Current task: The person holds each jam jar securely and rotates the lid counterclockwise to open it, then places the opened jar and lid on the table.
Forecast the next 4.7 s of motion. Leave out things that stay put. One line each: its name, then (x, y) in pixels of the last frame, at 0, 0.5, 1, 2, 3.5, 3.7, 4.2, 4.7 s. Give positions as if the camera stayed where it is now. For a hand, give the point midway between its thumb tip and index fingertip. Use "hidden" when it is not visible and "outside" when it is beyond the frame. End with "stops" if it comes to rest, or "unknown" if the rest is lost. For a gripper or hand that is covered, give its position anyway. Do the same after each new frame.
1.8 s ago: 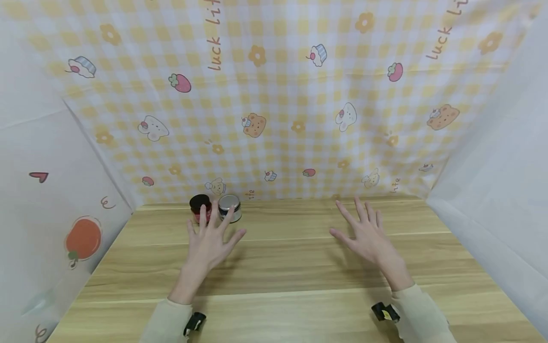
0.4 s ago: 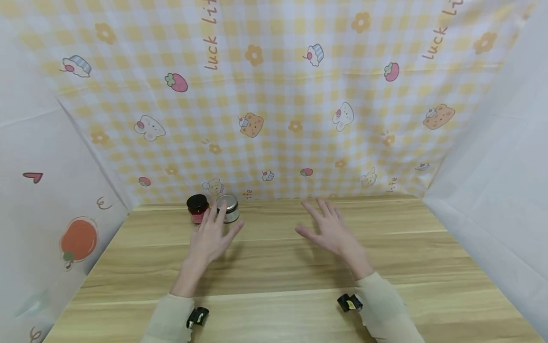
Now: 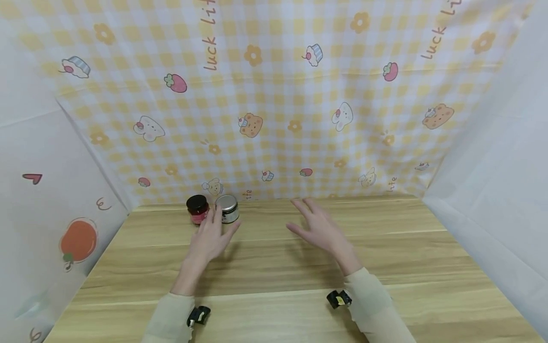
right hand: (287, 213) (270, 209) (256, 204) (235, 197) (224, 201) (224, 201) (227, 203) (229, 205)

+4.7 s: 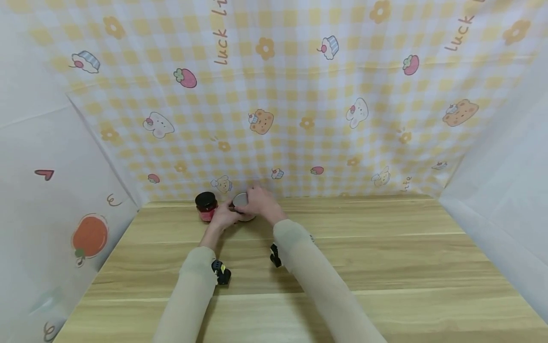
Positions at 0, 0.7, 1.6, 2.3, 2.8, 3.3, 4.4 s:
glass jam jar with blue and white label: (243, 210) (247, 213) (257, 220) (265, 213) (275, 211) (284, 211) (305, 223)
silver metal jar lid: (241, 200) (245, 204) (255, 211) (265, 203) (275, 201) (285, 201) (307, 214)
left hand: (240, 209) (243, 215) (256, 219) (266, 212) (276, 210) (286, 212) (308, 227)
right hand: (238, 203) (241, 208) (249, 213) (260, 208) (271, 207) (280, 206) (300, 218)

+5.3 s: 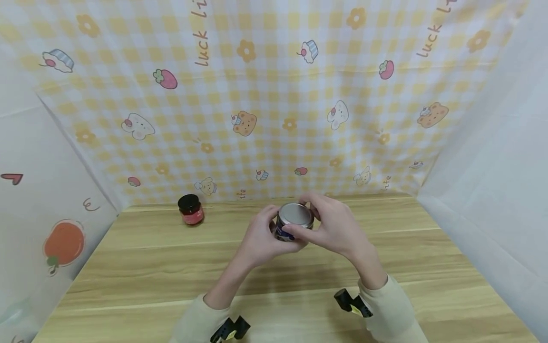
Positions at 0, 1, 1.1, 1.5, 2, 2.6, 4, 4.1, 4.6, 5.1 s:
glass jam jar with blue and white label: (293, 225) (287, 226) (287, 226) (288, 228) (282, 231) (282, 236) (284, 246) (284, 245) (284, 234) (283, 231)
silver metal jar lid: (295, 214) (293, 216) (293, 216) (295, 220) (290, 223) (289, 228) (290, 234) (289, 232) (290, 223) (292, 221)
left hand: (296, 230) (286, 226) (286, 227) (289, 229) (287, 234) (286, 242) (290, 251) (291, 249) (290, 240) (287, 232)
right hand: (289, 219) (284, 217) (284, 217) (284, 222) (280, 223) (279, 230) (281, 236) (282, 233) (285, 221) (284, 222)

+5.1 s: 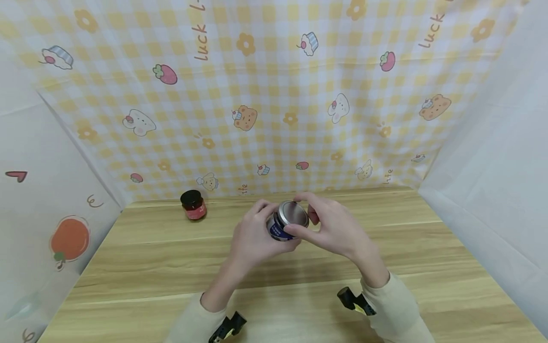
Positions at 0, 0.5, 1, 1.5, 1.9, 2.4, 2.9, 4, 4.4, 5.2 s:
glass jam jar with blue and white label: (285, 225) (287, 226) (288, 228) (288, 230) (289, 234) (289, 240) (289, 242) (289, 241) (290, 239) (292, 230)
silver metal jar lid: (294, 214) (295, 217) (297, 218) (298, 222) (298, 225) (298, 232) (297, 234) (305, 224) (311, 216) (322, 200)
left hand: (289, 225) (289, 226) (291, 228) (292, 233) (295, 239) (295, 251) (295, 254) (293, 249) (293, 246) (297, 236)
right hand: (286, 216) (286, 219) (287, 221) (288, 225) (290, 230) (288, 236) (288, 237) (296, 226) (305, 217) (317, 203)

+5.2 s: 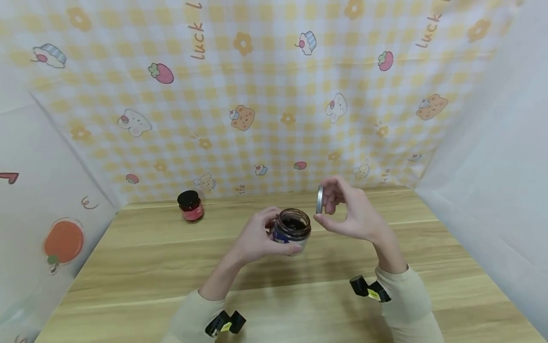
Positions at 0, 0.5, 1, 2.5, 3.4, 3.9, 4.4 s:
glass jam jar with blue and white label: (291, 231) (294, 225) (299, 221) (308, 217) (318, 216) (319, 214) (324, 214)
silver metal jar lid: (321, 200) (325, 195) (334, 199) (349, 200) (354, 207) stops
left hand: (296, 236) (300, 232) (304, 226) (312, 219) (319, 216) (321, 215) (326, 215)
right hand: (315, 204) (323, 196) (331, 199) (348, 201) (354, 209) stops

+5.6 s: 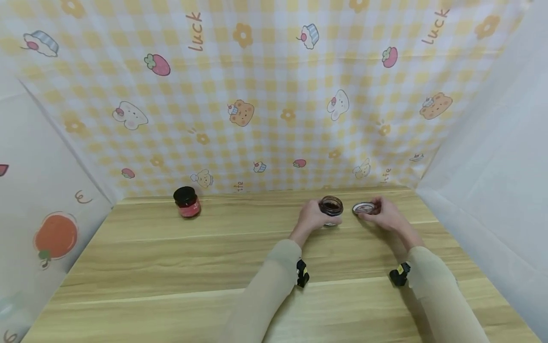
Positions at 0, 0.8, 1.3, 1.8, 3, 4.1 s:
glass jam jar with blue and white label: (330, 211) (338, 206) (340, 204) (348, 202) stops
left hand: (331, 212) (335, 207) (339, 207) (343, 206) (337, 209) (328, 211)
right hand: (364, 211) (369, 213) (371, 210) (372, 209) (374, 208) (378, 207)

